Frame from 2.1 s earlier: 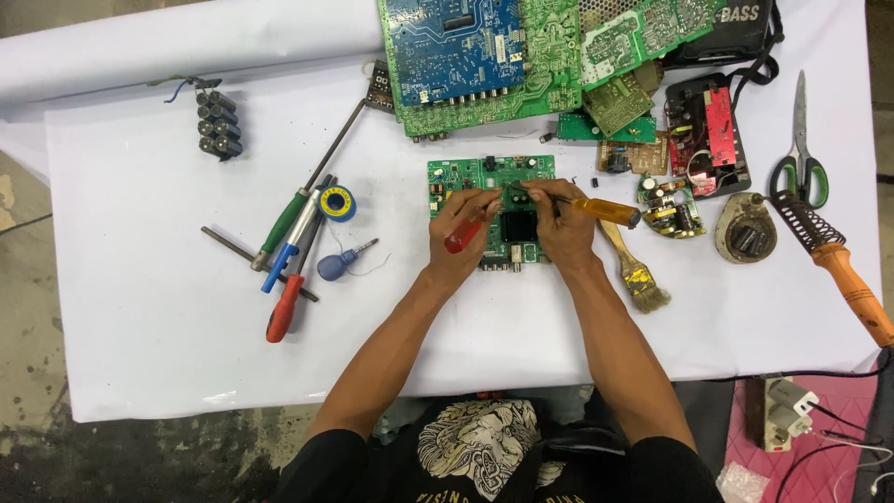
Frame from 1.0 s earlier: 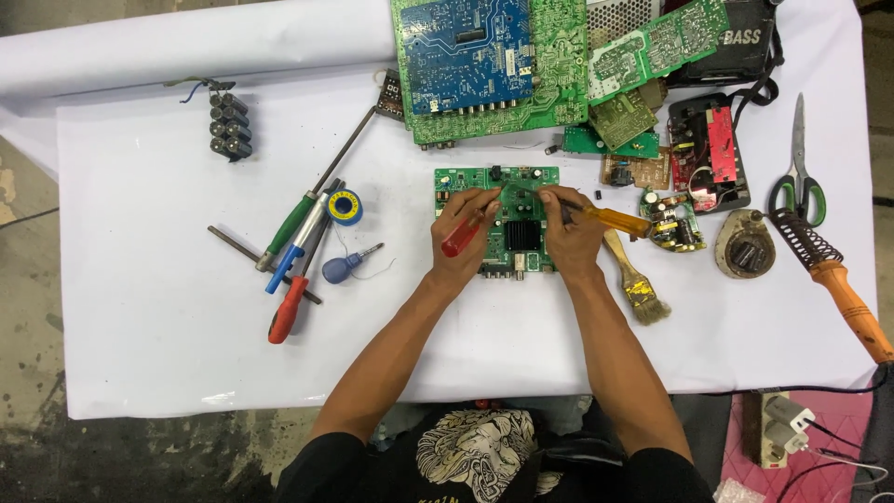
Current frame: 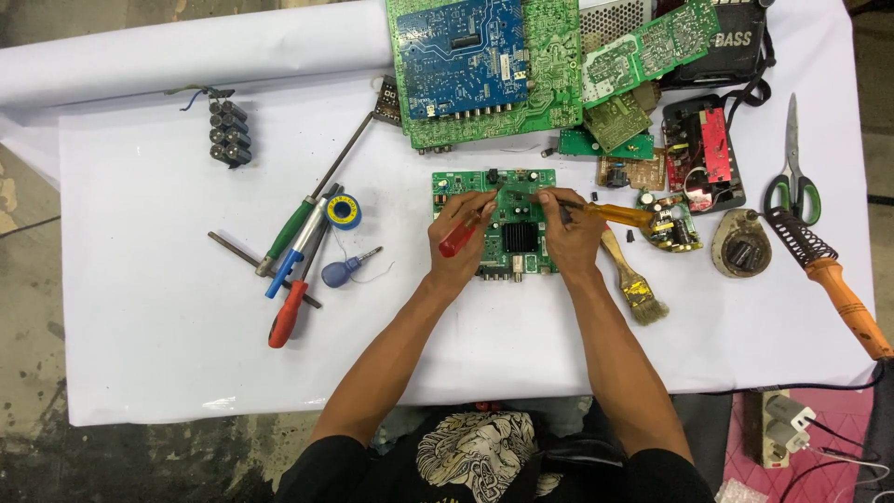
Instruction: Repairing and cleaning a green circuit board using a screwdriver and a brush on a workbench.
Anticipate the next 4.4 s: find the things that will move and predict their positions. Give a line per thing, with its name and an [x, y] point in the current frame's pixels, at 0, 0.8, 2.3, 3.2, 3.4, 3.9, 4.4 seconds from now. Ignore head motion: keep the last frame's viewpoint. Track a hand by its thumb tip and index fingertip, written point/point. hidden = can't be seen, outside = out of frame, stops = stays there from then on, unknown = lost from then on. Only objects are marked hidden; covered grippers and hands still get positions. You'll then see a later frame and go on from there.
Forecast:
yellow-handled screwdriver: [594, 210] [594, 208] [596, 203] [605, 208] [603, 203] [593, 207] [618, 214]
right hand: [542, 192]/[537, 196] [546, 187]/[539, 190] [545, 187]/[538, 194] [557, 184]/[545, 185] [555, 186]/[547, 188] [540, 188]/[537, 190] [575, 183]/[561, 185]

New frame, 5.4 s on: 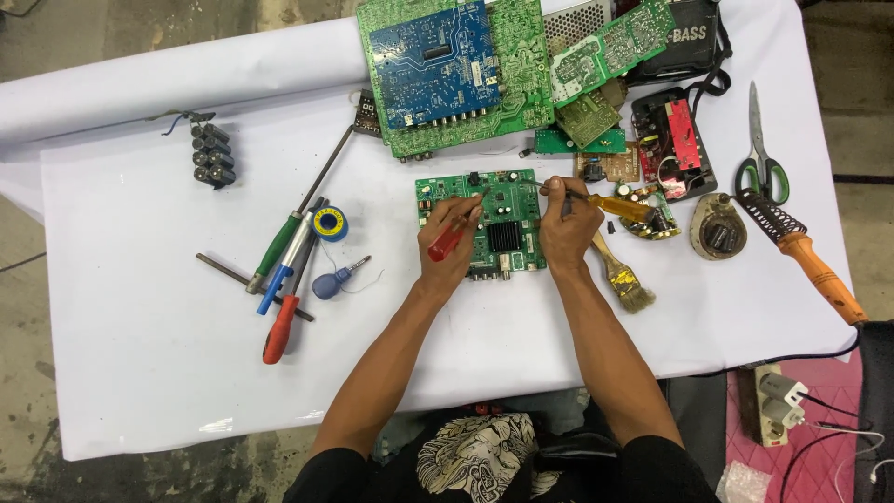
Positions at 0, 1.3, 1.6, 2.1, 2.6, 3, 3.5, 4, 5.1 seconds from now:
yellow-handled screwdriver: [592, 200] [591, 201] [589, 202] [570, 205] [569, 206] [564, 215] stops
right hand: [557, 178]/[545, 191] [555, 177]/[544, 191] [554, 176]/[541, 190] [522, 193]/[516, 203] [523, 194]/[515, 202] [519, 196]/[514, 202] [515, 196]/[510, 203] [521, 199]/[517, 207] [512, 200]/[508, 208]

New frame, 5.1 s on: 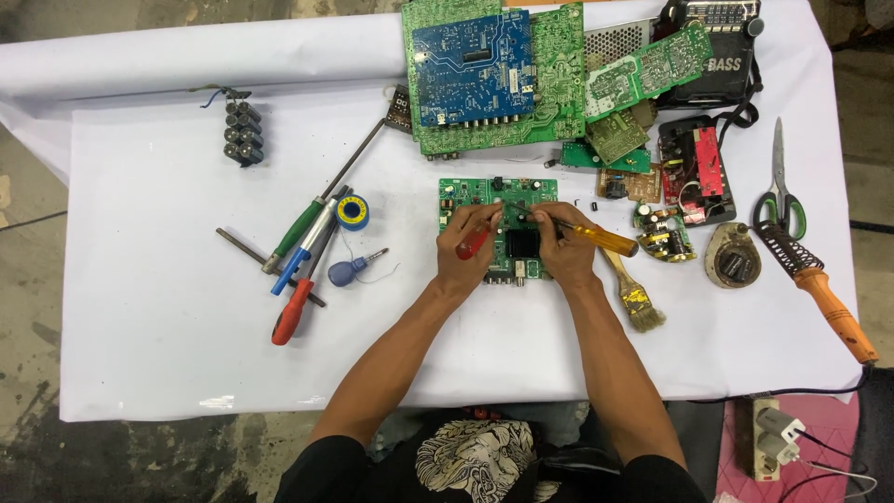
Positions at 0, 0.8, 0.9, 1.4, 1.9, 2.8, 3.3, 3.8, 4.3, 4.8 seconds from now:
translucent red-handled screwdriver: [478, 236] [466, 240] [454, 229] [444, 221] [453, 226] [455, 234] [449, 223] stops
yellow-handled screwdriver: [581, 229] [586, 229] [585, 228] [546, 212] [549, 223] [555, 222] [547, 221] [555, 217] [551, 222] [549, 223]
left hand: [499, 215]/[502, 207] [488, 213]/[492, 205] [478, 207]/[481, 198] [464, 203]/[470, 196] [472, 205]/[475, 203] [474, 211]/[474, 207] [466, 203]/[471, 198] stops
right hand: [537, 207]/[531, 215] [544, 206]/[535, 209] [549, 205]/[536, 210] [508, 199]/[501, 203] [511, 206]/[501, 212] [514, 204]/[502, 210] [510, 205]/[500, 214] [511, 210]/[504, 222] [512, 205]/[503, 214] [515, 200]/[506, 204]

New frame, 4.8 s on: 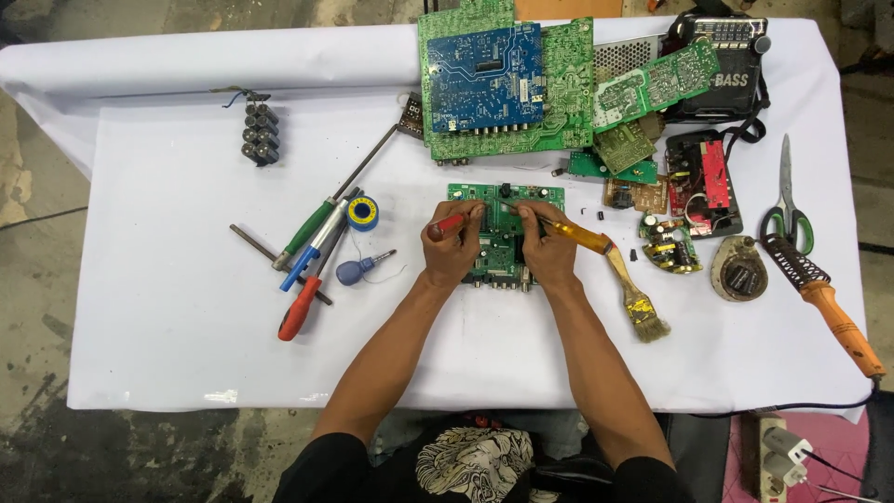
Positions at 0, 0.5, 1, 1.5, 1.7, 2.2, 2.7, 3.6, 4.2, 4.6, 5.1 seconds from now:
translucent red-handled screwdriver: [454, 222] [456, 222] [459, 221] [465, 229] [473, 233] [478, 233] [474, 232] [476, 234] [472, 233] [463, 225] [466, 227]
yellow-handled screwdriver: [557, 228] [554, 224] [562, 220] [593, 218] [591, 224] [603, 217] [601, 216] stops
left hand: [478, 207]/[481, 204] [480, 207]/[483, 205] [481, 208]/[485, 206] [490, 206]/[494, 199] [496, 209]/[499, 204] [510, 219]/[515, 213] [508, 222]/[510, 219] [509, 225]/[513, 221] [507, 224]/[509, 222] [500, 220]/[501, 222] [498, 218]/[492, 232]
right hand: [524, 204]/[516, 208] [522, 204]/[513, 211] [526, 206]/[514, 213] [556, 199]/[541, 207] [552, 200]/[540, 206] [566, 199]/[548, 208] [564, 200]/[546, 209] [566, 203]/[548, 214] [565, 200]/[546, 212] [563, 200]/[545, 212] [558, 203]/[541, 217]

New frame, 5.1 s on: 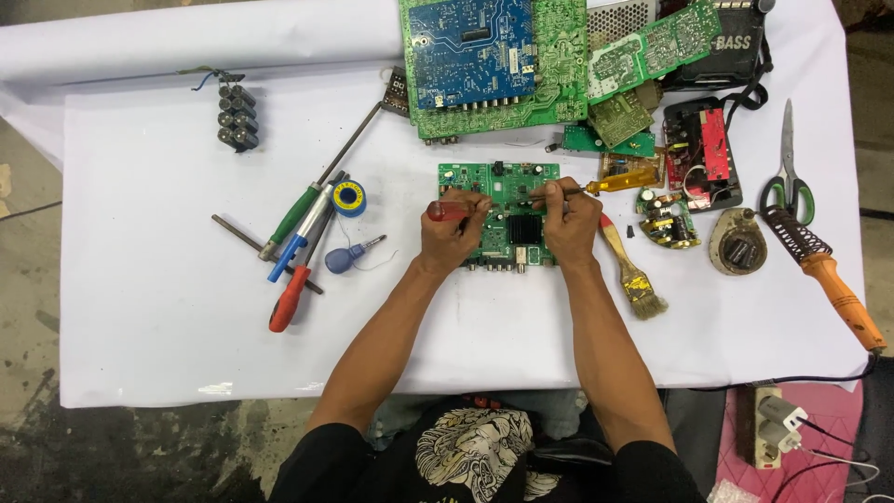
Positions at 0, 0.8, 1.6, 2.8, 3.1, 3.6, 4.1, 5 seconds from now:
left hand: [489, 199]/[483, 214] [484, 199]/[483, 210] [486, 198]/[487, 210] [487, 199]/[489, 209] [490, 202]/[491, 213] [491, 204]/[488, 215] [494, 205]/[494, 204] [498, 204]/[499, 202]

